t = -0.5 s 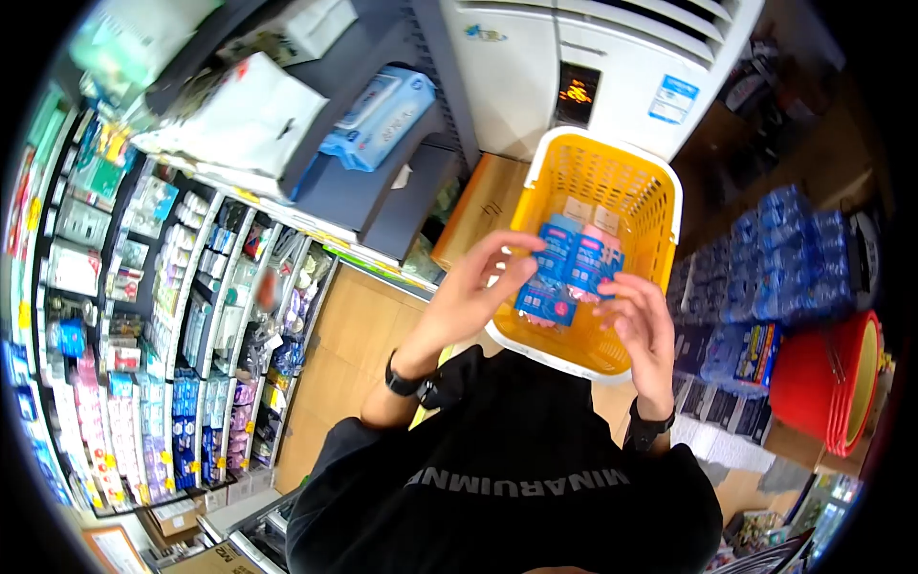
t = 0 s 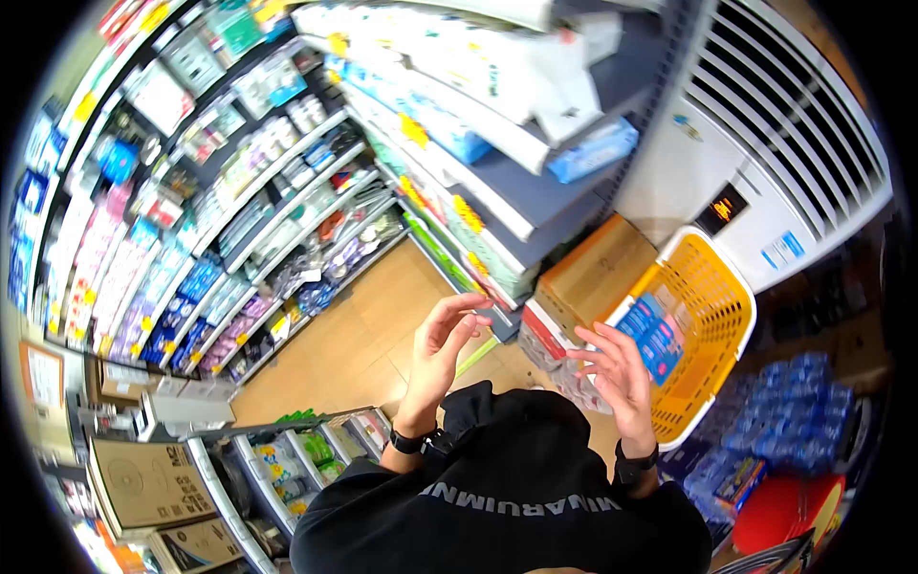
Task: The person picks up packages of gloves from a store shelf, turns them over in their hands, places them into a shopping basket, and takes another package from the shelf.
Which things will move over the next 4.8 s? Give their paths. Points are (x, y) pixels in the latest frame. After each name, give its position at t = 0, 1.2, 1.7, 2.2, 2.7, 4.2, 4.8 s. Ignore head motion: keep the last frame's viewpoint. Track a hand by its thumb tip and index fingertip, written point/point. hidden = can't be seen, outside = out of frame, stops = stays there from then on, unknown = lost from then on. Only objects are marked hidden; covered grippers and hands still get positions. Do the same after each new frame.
left hand: (472, 320)/(482, 299) (216, 396)/(219, 386) (185, 343)/(190, 335) (175, 297)/(179, 292) (159, 283)/(162, 279) (110, 216)/(107, 208) (109, 220)/(106, 213)
right hand: (594, 378)/(600, 325) (254, 361)/(244, 330) (210, 289)/(206, 271) (202, 245)/(200, 237) (177, 224)/(176, 220) (129, 165)/(131, 157) (121, 162)/(122, 156)

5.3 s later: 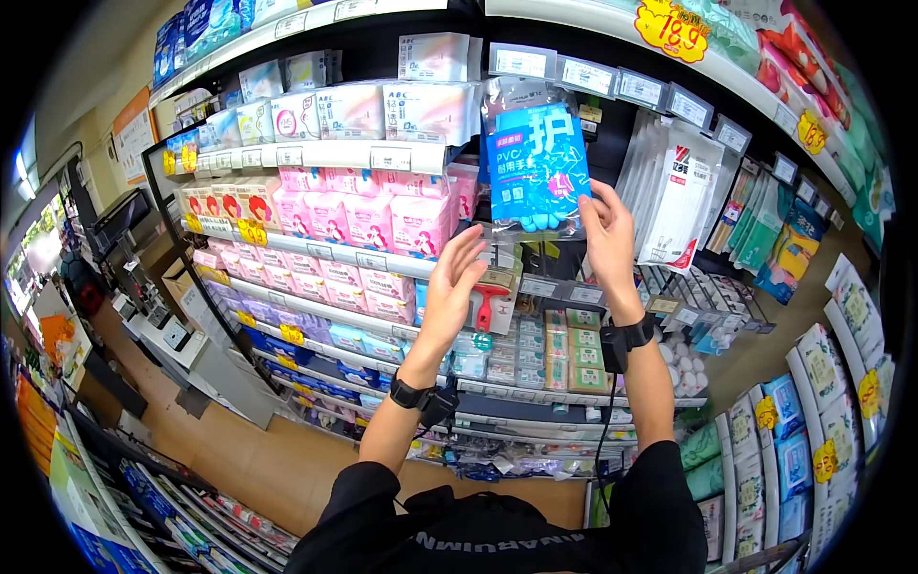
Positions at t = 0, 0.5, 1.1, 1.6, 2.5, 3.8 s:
package of blue PVC gloves: (535, 158) (540, 170) (546, 206) (563, 350) (645, 494) (657, 564)
left hand: (483, 261)/(479, 228) (494, 227)/(490, 199) (502, 262)/(481, 212) (516, 380)/(514, 357) (573, 504)/(577, 486) (587, 563)/(593, 548)
right hand: (581, 198)/(579, 184) (593, 209)/(587, 193) (594, 262)/(593, 240) (590, 405)/(601, 367) (654, 513)/(657, 485) (655, 570)/(664, 545)

